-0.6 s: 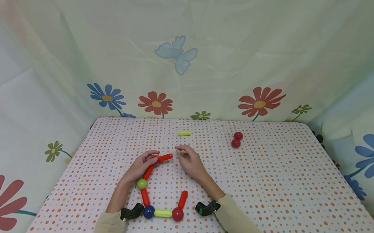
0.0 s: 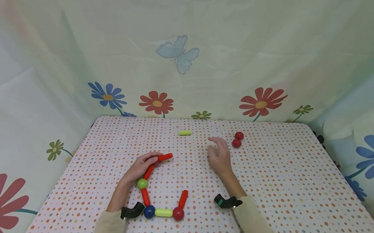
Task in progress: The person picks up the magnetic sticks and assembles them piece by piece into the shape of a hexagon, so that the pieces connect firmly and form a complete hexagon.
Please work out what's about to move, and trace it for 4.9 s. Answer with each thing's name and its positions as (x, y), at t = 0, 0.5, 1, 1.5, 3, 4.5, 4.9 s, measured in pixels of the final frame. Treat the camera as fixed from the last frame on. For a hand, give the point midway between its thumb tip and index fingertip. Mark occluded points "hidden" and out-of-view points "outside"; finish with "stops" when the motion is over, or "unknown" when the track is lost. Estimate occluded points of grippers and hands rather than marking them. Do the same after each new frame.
red magnetic ball: (237, 143) (237, 143) (234, 143) (233, 143) (180, 159) (178, 162) (177, 161)
right hand: (217, 143) (239, 139) (239, 141) (238, 142) (186, 159) stops

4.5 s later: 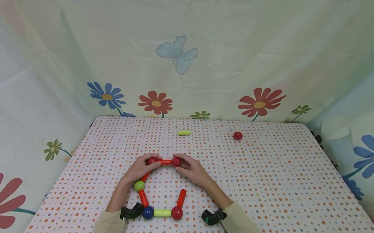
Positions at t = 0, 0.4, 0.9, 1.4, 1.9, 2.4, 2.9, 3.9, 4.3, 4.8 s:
magnetic stick-and-ball assembly: (143, 198) (143, 198) (143, 198) (143, 198) (142, 199) (142, 199) (142, 199) (141, 205) stops
red magnetic stick: (165, 162) (165, 162) (163, 160) (161, 158) (157, 155) (156, 155) (156, 155) (143, 157) (145, 160) (142, 161)
red magnetic ball: (176, 162) (176, 161) (174, 158) (171, 155) (166, 152) (165, 151) (165, 152) (149, 153) (152, 156) (149, 158)
left hand: (170, 161) (168, 161) (167, 160) (164, 157) (164, 153) (163, 154) (163, 154) (156, 154) (159, 155) (157, 159)

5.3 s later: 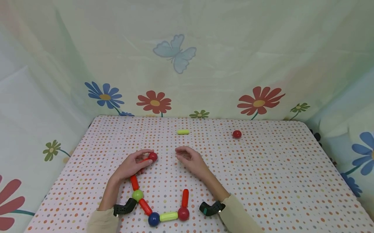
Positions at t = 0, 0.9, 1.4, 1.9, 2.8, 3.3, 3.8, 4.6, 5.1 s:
yellow-green magnetic stick: (183, 132) (182, 139) (172, 153) (171, 155) stops
right hand: (185, 153) (187, 139) (177, 153) (175, 156) (175, 153) (180, 146) (182, 145) (187, 142) (193, 140)

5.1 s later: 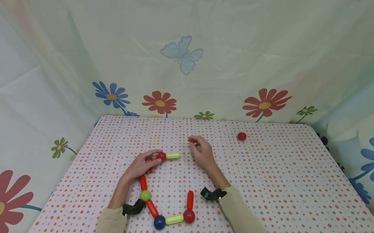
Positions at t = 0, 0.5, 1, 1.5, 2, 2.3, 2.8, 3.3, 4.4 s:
red magnetic ball: (242, 136) (242, 136) (242, 136) (242, 136) (242, 136) (242, 136) (241, 136) (239, 136) (200, 149)
right hand: (198, 141) (205, 138) (223, 132) (230, 131) (244, 130) (249, 131) (247, 134) (245, 133) (204, 149)

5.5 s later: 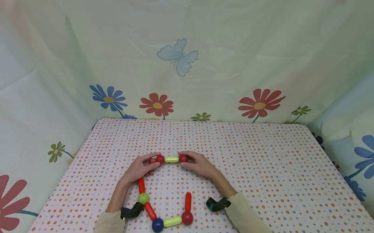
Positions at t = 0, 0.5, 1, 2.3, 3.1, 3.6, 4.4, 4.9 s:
magnetic stick-and-ball assembly: (150, 211) (151, 210) (152, 210) (154, 201) (152, 194) (149, 190) stops
red magnetic stick: (154, 162) (155, 161) (156, 163) (167, 161) (169, 158) stops
red magnetic ball: (160, 159) (161, 156) (165, 157) (178, 159) (180, 158) stops
yellow-green magnetic stick: (172, 159) (173, 158) (175, 158) (185, 167) (187, 167) (186, 168) (185, 169) (185, 170)
red magnetic ball: (183, 159) (184, 159) (186, 160) (193, 176) (194, 177) (192, 178) (191, 180) (190, 183)
left hand: (168, 159) (165, 158) (164, 161) (173, 157) (163, 174) (162, 167) (162, 172) (161, 168)
right hand: (188, 159) (189, 159) (190, 160) (198, 175) (201, 172) (200, 174) (198, 179) (197, 182)

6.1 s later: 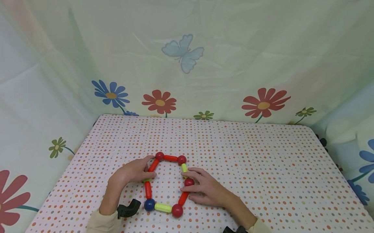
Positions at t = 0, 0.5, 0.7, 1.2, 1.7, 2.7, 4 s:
magnetic stick-and-ball assembly: (148, 190) (148, 190) (149, 190) (156, 189) (158, 189) (162, 187) (165, 180)
red magnetic stick: (171, 158) (171, 158) (171, 157) (174, 156) (176, 156) (180, 155) (183, 150)
red magnetic ball: (182, 160) (182, 159) (182, 158) (185, 157) (187, 156) (191, 154) (194, 151)
yellow-green magnetic stick: (185, 170) (184, 169) (184, 168) (189, 166) (191, 165) (195, 162) (200, 159)
red magnetic ball: (189, 183) (188, 183) (188, 181) (194, 178) (197, 179) (203, 175) (208, 168)
left hand: (164, 167) (165, 168) (165, 166) (171, 160) (173, 160) (175, 163) (171, 168)
right hand: (193, 194) (192, 194) (194, 193) (198, 187) (198, 182) (204, 173) (212, 165)

